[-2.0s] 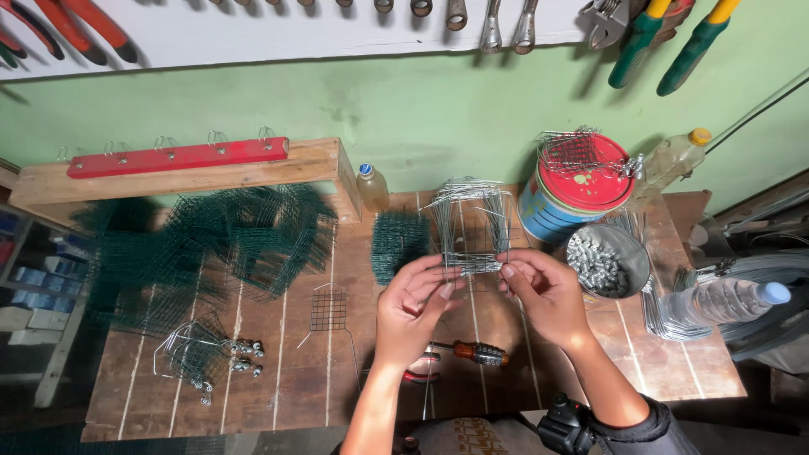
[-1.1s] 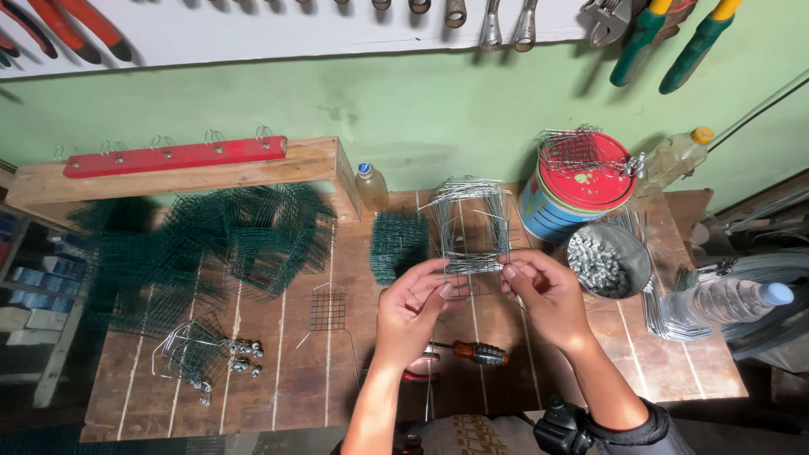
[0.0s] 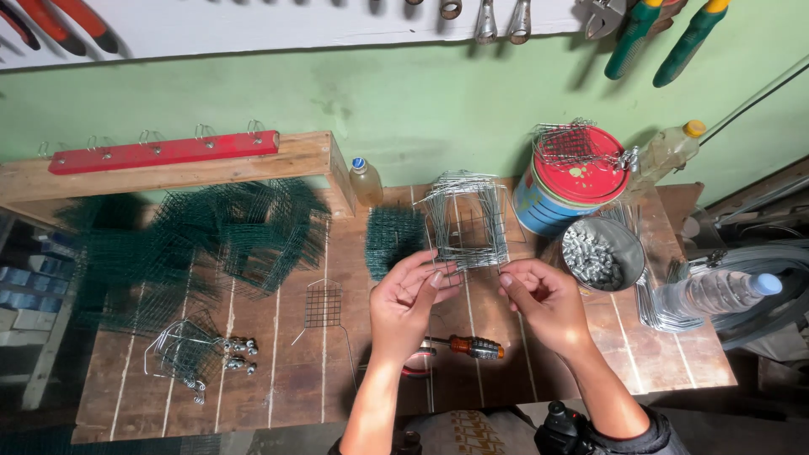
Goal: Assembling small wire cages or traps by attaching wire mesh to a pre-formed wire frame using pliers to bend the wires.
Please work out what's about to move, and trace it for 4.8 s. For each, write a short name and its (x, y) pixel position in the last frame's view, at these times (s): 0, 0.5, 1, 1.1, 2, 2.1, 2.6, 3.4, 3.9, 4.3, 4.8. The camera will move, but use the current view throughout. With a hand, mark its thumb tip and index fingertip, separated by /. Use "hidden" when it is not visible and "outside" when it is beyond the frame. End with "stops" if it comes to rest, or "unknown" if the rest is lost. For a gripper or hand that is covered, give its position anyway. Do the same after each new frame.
green wire mesh square: (465, 238) (466, 234) (480, 261) (481, 261) (483, 257) (483, 256) (485, 258) (485, 258) (482, 257) (484, 256) (478, 248)
bent silver wire frame: (464, 225) (464, 221) (480, 236) (481, 236) (484, 235) (483, 235) (485, 237) (484, 238) (483, 235) stops
left hand: (436, 277)/(437, 252) (431, 274)/(429, 250) (452, 287)/(451, 262) (451, 287)/(451, 260) (456, 291)/(454, 258) (458, 292)/(455, 259) (461, 292)/(457, 259) (460, 294)/(458, 258) (457, 287)/(452, 255) (459, 290)/(453, 255) (452, 288)/(446, 253)
right hand: (505, 281)/(501, 274) (503, 281)/(506, 256) (507, 253)/(515, 261) (511, 249)/(518, 251) (519, 235)/(526, 219) (521, 233)/(528, 218) (512, 236)/(525, 226) (522, 231)/(524, 210) (520, 232)/(518, 220) (521, 231)/(513, 220) (503, 242)/(505, 218)

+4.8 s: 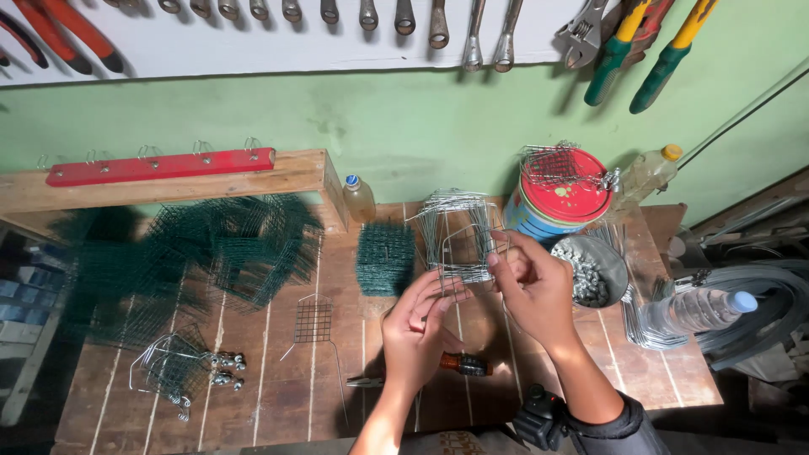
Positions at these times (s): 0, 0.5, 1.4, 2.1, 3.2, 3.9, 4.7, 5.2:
green wire mesh square: (469, 263) (457, 245) (464, 246) (468, 247) stops
bent silver wire frame: (470, 249) (457, 235) (464, 234) (468, 234) stops
left hand: (443, 302)/(438, 267) (432, 287)/(422, 256) (434, 279)/(433, 254) (440, 285)/(438, 255) (444, 299)/(437, 252) stops
right hand: (494, 257)/(495, 234) (486, 293)/(514, 272) (495, 294)/(509, 278) (501, 300)/(503, 295) (508, 296)/(505, 289) (511, 297)/(508, 291) stops

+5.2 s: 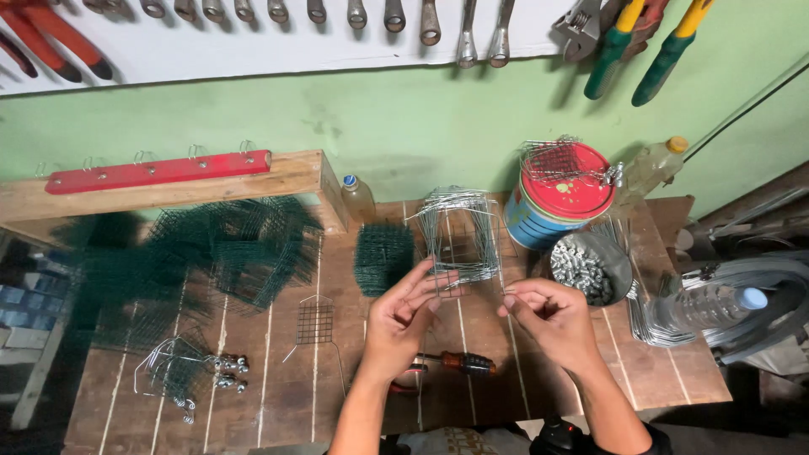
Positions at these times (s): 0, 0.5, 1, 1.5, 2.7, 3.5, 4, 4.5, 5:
green wire mesh square: (468, 255) (471, 258) (471, 259) (476, 261) (473, 259) (479, 263) (483, 270) (480, 267) (478, 264)
bent silver wire frame: (468, 239) (471, 240) (471, 240) (474, 240) (473, 239) (479, 243) (482, 248) (479, 244) (477, 243)
left hand: (434, 305)/(431, 257) (444, 309)/(437, 260) (442, 311)/(435, 260) (444, 314)/(439, 262) (444, 310)/(435, 258) (446, 316)/(441, 263) (454, 318)/(448, 268) (450, 315)/(444, 265) (445, 315)/(440, 262)
right hand: (513, 303)/(509, 294) (517, 305)/(513, 301) (518, 308)/(514, 298) (524, 307)/(518, 300) (518, 299)/(516, 289) (527, 305)/(520, 299) (519, 301)/(522, 310) (517, 298)/(518, 306) (525, 295)/(516, 298)

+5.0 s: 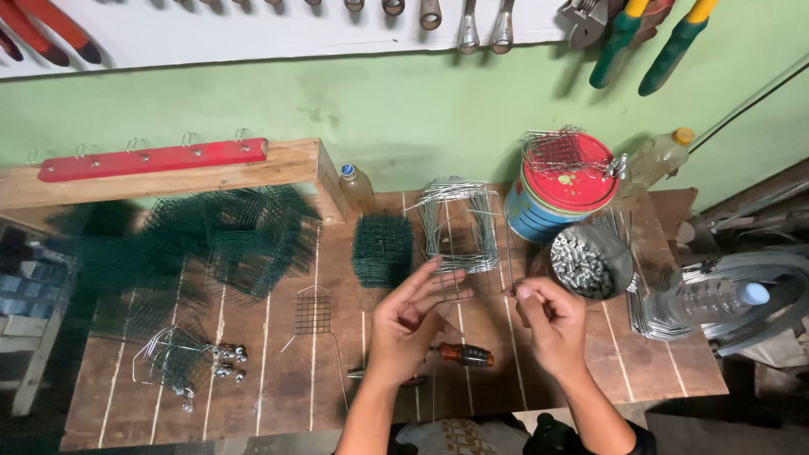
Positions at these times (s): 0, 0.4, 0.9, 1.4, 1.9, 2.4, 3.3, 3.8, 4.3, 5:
green wire mesh square: (477, 259) (476, 261) (483, 260) (490, 249) (487, 252) (481, 255) (486, 255) (484, 256) (468, 255) (463, 254)
left hand: (443, 311)/(438, 257) (441, 311)/(436, 256) (449, 301)/(433, 252) (445, 294)/(447, 283) (440, 291)/(441, 282) (431, 313)/(440, 298) (449, 296)/(453, 291) (447, 293)/(447, 290) (429, 289)/(432, 290) (422, 289)/(427, 289)
right hand: (524, 291)/(515, 294) (516, 292)/(515, 297) (518, 298)/(516, 297) (523, 294)/(521, 294) (519, 296)/(517, 294) (515, 300)/(513, 301) (519, 302)/(518, 300) (517, 302)/(516, 300) (500, 304)/(501, 303) (493, 304)/(493, 303)

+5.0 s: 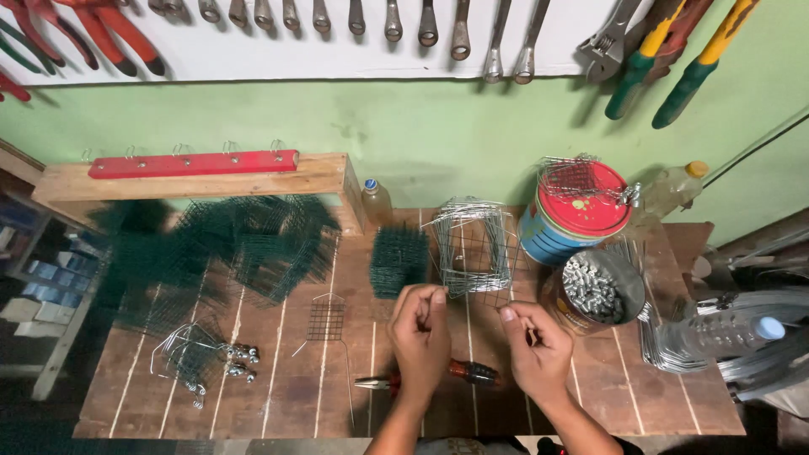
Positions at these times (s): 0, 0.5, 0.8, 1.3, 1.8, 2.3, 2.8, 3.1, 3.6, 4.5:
green wire mesh square: (480, 263) (485, 260) (488, 258) (482, 269) (476, 285) (477, 298) (504, 301) (531, 297) (526, 296) (495, 241)
bent silver wire frame: (482, 245) (487, 242) (489, 240) (484, 252) (477, 269) (478, 278) (506, 276) (531, 270) (529, 270) (473, 229)
left hand: (440, 293)/(444, 293) (446, 288)/(442, 287) (449, 284)/(447, 285) (438, 286)/(438, 291) (437, 289)/(436, 259) (447, 299)/(448, 293) (477, 303)/(479, 297) (498, 297)/(496, 291) (496, 292)/(496, 283) (468, 297)/(472, 267)
right hand: (507, 314)/(507, 313) (512, 306)/(511, 305) (515, 303)/(515, 303) (505, 311)/(506, 314) (503, 320)/(503, 321) (508, 326)/(508, 324) (543, 301)/(543, 277) (558, 292)/(552, 276) (556, 294)/(550, 274) (523, 264)/(523, 250)

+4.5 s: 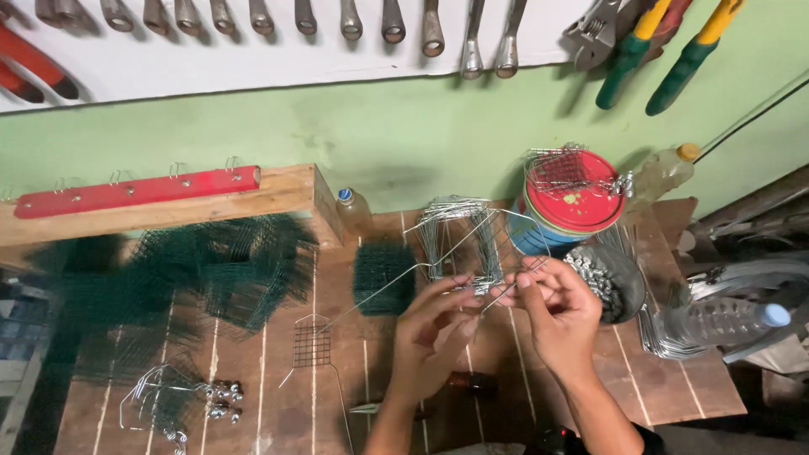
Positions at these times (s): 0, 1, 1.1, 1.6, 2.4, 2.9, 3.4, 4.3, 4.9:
green wire mesh square: (493, 258) (484, 252) (486, 253) (476, 276) (466, 301) (465, 306) (463, 308) stops
bent silver wire frame: (468, 246) (469, 248) (471, 249) (455, 256) (449, 262) (448, 263) (446, 266) (450, 268) (449, 274)
left hand: (470, 325)/(472, 292) (469, 318)/(459, 267) (467, 318)/(460, 270) (475, 296)/(479, 264) (471, 314)/(464, 275) (470, 317)/(462, 277) (467, 321)/(459, 280) (473, 323)/(464, 284) (473, 322)/(467, 286)
right hand: (525, 280)/(523, 264) (526, 272)/(514, 282) (526, 275)/(517, 286) (510, 282)/(504, 294) (510, 285)/(505, 297) (513, 298)/(502, 296) (508, 308)/(497, 300) (504, 317)/(510, 307) (521, 300)/(511, 298)

